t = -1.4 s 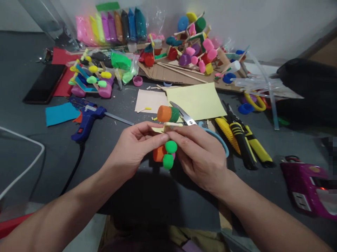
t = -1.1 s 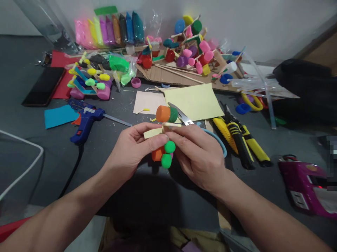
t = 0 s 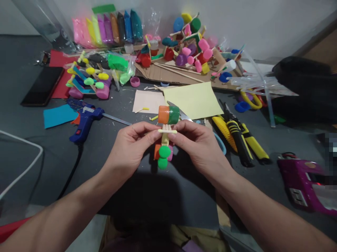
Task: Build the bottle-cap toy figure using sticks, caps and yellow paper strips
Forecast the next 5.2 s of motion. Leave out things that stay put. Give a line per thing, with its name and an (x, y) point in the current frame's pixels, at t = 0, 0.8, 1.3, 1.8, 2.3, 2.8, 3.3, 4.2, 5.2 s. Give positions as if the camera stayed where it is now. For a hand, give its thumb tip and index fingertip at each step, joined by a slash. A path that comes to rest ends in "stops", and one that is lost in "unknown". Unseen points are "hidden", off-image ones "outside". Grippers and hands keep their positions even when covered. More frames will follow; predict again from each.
yellow paper strip: (165, 139) (164, 138) (166, 138) (156, 132) (168, 142) (167, 131) (171, 139) (167, 142) (179, 137)
left hand: (166, 130)/(165, 130) (165, 131)/(162, 130) (172, 131)/(164, 132) (173, 134)/(159, 127) (166, 135)/(167, 137) (172, 140)/(170, 131) (179, 143)/(170, 131) (172, 147)/(159, 120) (170, 147)/(157, 118)
right hand: (164, 133)/(168, 136) (164, 137)/(166, 140) (164, 139)/(170, 137) (162, 145)/(170, 141) (164, 143)/(171, 142) (169, 134)/(172, 131) (168, 134)/(172, 138) (170, 132)/(172, 137) (164, 137)/(170, 136)

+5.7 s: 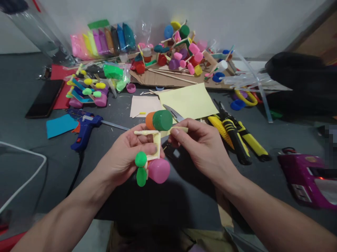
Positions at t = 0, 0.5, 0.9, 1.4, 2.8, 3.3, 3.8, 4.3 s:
bottle-cap and stick toy figure: (155, 146) (153, 141) (156, 141) (156, 140) (158, 137) (160, 139) stops
yellow paper strip: (176, 131) (176, 131) (177, 131) (178, 131) (155, 136) (158, 137) (160, 144) (161, 144)
left hand: (165, 143)/(158, 136) (160, 139)/(157, 136) (164, 140)/(161, 132) (164, 139)/(159, 132) (157, 133)/(158, 128) (159, 132)/(158, 132) (162, 136)/(152, 135) (160, 139)/(159, 143)
right hand: (170, 128)/(172, 139) (178, 126)/(179, 137) (166, 134)/(167, 139) (174, 131)/(166, 141) (163, 141)/(157, 139) (160, 137)/(161, 138) (155, 138)/(163, 141) (157, 139)/(164, 144)

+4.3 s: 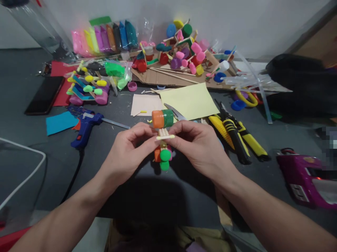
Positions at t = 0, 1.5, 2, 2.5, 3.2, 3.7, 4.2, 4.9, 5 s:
bottle-cap and stick toy figure: (163, 139) (158, 139) (156, 139) (155, 138) (159, 138) (157, 137) (153, 135) (158, 136) (155, 134)
yellow paper strip: (163, 143) (160, 141) (161, 140) (161, 139) (160, 139) (159, 140) (158, 137) (162, 135) (159, 134)
left hand: (162, 137)/(161, 142) (163, 139)/(164, 132) (162, 138)/(160, 132) (161, 140)/(159, 132) (168, 132)/(160, 132) (163, 133)/(158, 130) (154, 123)/(157, 123) (169, 130)/(159, 121) (167, 128)/(158, 119)
right hand: (159, 137)/(166, 142) (163, 140)/(165, 148) (163, 139)/(166, 148) (166, 140)/(169, 149) (163, 137)/(166, 153) (162, 137)/(165, 143) (162, 137)/(165, 146) (168, 141)/(169, 139) (163, 146)/(164, 139)

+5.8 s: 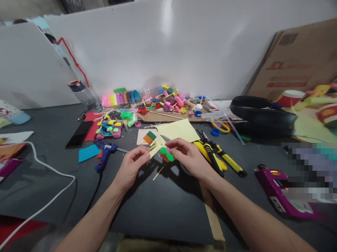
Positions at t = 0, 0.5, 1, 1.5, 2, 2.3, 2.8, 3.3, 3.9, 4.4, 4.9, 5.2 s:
bottle-cap and stick toy figure: (160, 148) (159, 153) (160, 143) (152, 146) (148, 151) (151, 155) (147, 156) stops
yellow paper strip: (153, 151) (138, 130) (134, 136) (131, 141) (131, 141) (131, 141) (131, 141) (131, 141) (131, 141) hidden hidden hidden
yellow paper sheet: (178, 131) (178, 131) (178, 131) (178, 131) (178, 131) (178, 131) (178, 131) (177, 133) (149, 120) (116, 120) (125, 129) (124, 127)
light-blue-handled scissors: (166, 139) (166, 139) (166, 139) (166, 139) (166, 139) (166, 139) (166, 139) (166, 139) (166, 139) (176, 151) (178, 152) (176, 148)
left hand: (153, 152)/(148, 161) (134, 135)/(133, 142) (148, 142)/(148, 142) (158, 146)/(157, 152) (157, 150)/(154, 158) (156, 155)/(156, 162) (142, 147)/(147, 144) (140, 141)/(145, 136) (152, 147)/(157, 144) (130, 133)/(130, 128) (127, 132)/(125, 124) (123, 130)/(123, 125)
right hand: (168, 148)/(165, 147) (167, 157)/(163, 150) (168, 147)/(165, 144) (159, 156)/(160, 150) (175, 144)/(175, 144) (180, 144)/(180, 143) (185, 135)/(187, 132) (183, 124)/(186, 119) (161, 130)/(159, 129) (185, 159)/(187, 162) (192, 162)/(192, 165) (181, 162)/(181, 159)

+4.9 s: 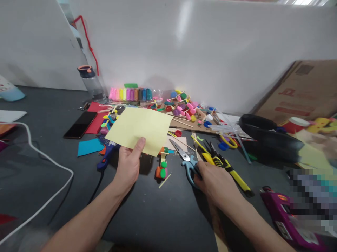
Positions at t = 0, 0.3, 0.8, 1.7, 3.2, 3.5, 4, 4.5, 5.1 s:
yellow paper sheet: (140, 130) (140, 128) (132, 124) (137, 132) (138, 134) (137, 135) (141, 137) stops
light-blue-handled scissors: (187, 161) (191, 159) (172, 172) (169, 171) (170, 172) stops
left hand: (146, 135)/(140, 124) (142, 132)/(139, 125) (124, 128)/(139, 120) (139, 137)/(149, 129) (147, 141)/(154, 138) (148, 142)/(154, 138) (158, 148)/(148, 135) (158, 149)/(150, 141) (158, 149)/(148, 137)
right hand: (200, 174)/(200, 177) (193, 174)/(191, 170) (169, 196)/(172, 187) (166, 194)/(168, 190) (166, 195)/(169, 190) (165, 197)/(168, 192) stops

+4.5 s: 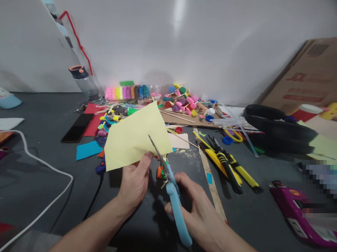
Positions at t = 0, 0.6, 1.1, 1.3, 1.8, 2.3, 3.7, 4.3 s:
left hand: (156, 150)/(147, 141) (156, 150)/(145, 137) (155, 150)/(144, 138) (155, 150)/(146, 138) (157, 152)/(149, 141) (155, 151)/(151, 142) (151, 151)/(155, 145) (153, 154)/(154, 147)

